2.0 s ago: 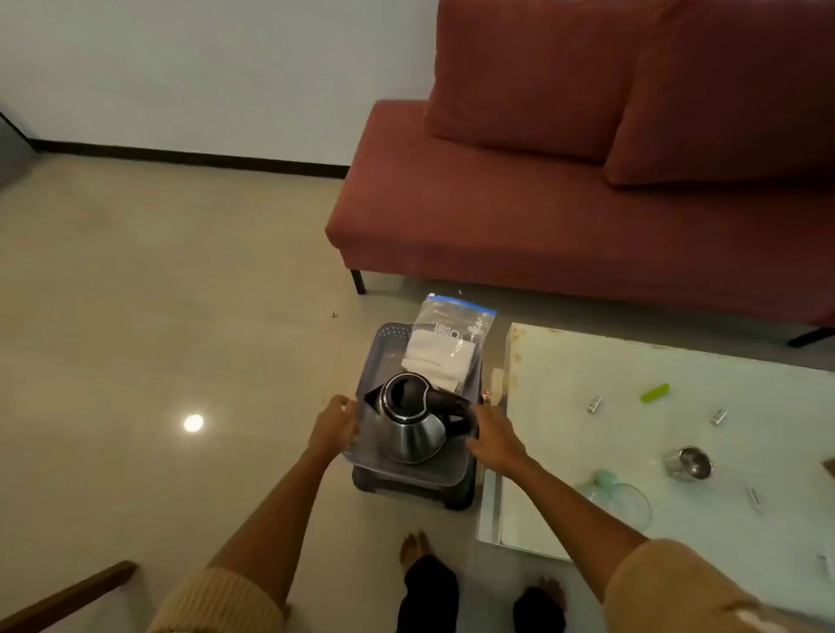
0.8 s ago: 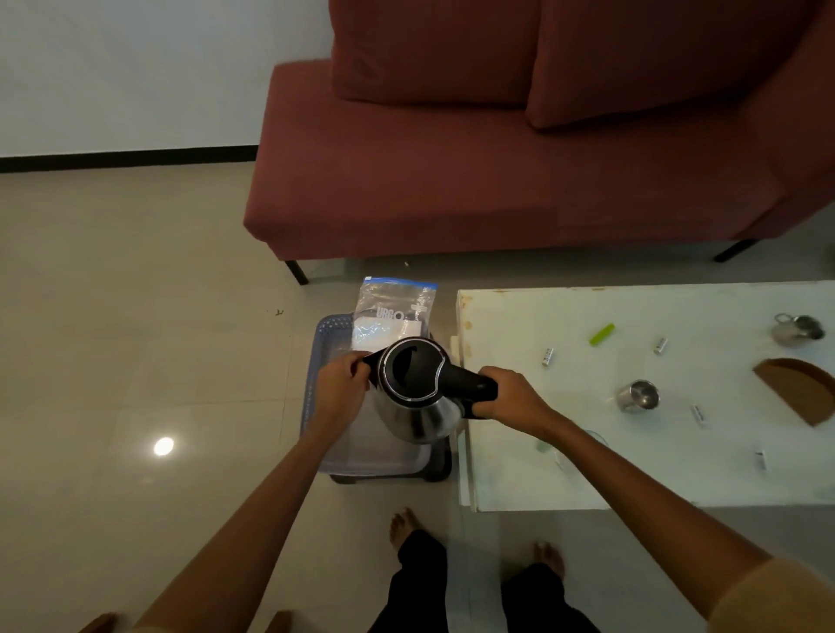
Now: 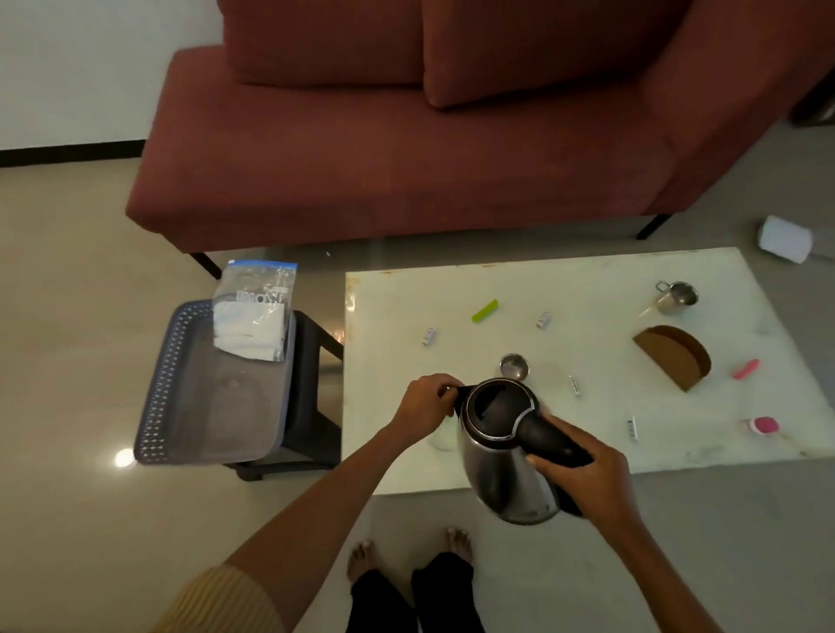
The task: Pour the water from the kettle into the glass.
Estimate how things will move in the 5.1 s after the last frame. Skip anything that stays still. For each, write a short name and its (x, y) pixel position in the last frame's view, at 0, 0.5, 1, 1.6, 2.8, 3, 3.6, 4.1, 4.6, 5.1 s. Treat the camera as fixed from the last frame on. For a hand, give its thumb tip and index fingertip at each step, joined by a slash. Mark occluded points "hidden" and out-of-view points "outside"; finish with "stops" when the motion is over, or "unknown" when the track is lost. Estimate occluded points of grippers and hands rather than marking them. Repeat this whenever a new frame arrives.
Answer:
steel electric kettle with black handle: (510, 446) (513, 471) (510, 468) (508, 462) (500, 459) stops
left hand: (447, 390)/(462, 396) (424, 442)/(413, 414) (447, 458)/(425, 406) stops
right hand: (528, 467)/(541, 419) (519, 482)/(532, 443) (511, 472)/(520, 437) (502, 459)/(510, 426) (493, 450)/(500, 419) (492, 448)/(497, 417) (493, 445)/(495, 415) stops

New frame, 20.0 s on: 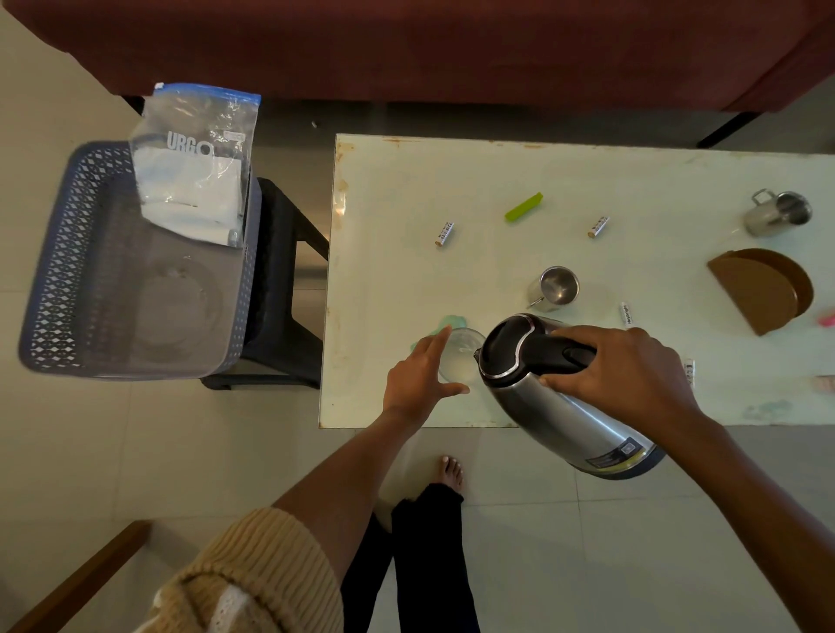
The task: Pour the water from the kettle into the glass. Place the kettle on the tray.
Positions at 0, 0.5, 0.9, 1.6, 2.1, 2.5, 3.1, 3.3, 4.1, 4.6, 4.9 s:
steel electric kettle with black handle: (561, 394) (562, 395) (561, 395) (562, 395) (567, 403) (574, 399) (429, 352) (242, 279) (103, 277) (99, 276) (110, 290)
left hand: (468, 386)/(446, 325) (469, 386)/(446, 323) (469, 386)/(446, 323) (470, 386)/(447, 323) (469, 386)/(448, 323) (464, 365)/(441, 309) (316, 280)/(317, 282) (95, 210)/(93, 206) outside/(4, 247) outside (79, 178)/(91, 219)
right hand: (537, 365)/(544, 321) (539, 366)/(546, 320) (538, 365)/(546, 322) (540, 363)/(551, 320) (551, 366)/(560, 324) (590, 413)/(607, 354) (433, 372)/(462, 272) (183, 272)/(249, 195) (112, 269)/(119, 235) (145, 248)/(146, 246) (200, 144)/(188, 147)

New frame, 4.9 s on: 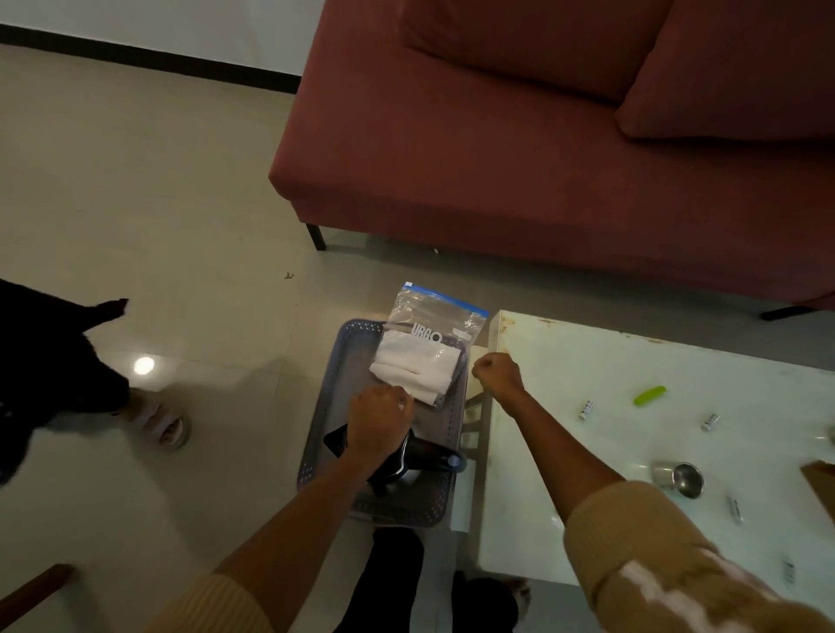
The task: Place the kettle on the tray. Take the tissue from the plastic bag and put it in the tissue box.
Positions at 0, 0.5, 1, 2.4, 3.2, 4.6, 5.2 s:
clear zip bag of white tissues: (425, 345) (425, 345) (486, 363) (782, 573) outside outside outside
left hand: (406, 393)/(397, 415) (398, 392)/(393, 413) (411, 404)/(409, 408) (819, 584)/(778, 561) outside outside outside
right hand: (477, 371)/(475, 378) (459, 338)/(459, 337) (516, 360)/(509, 362) outside outside outside outside

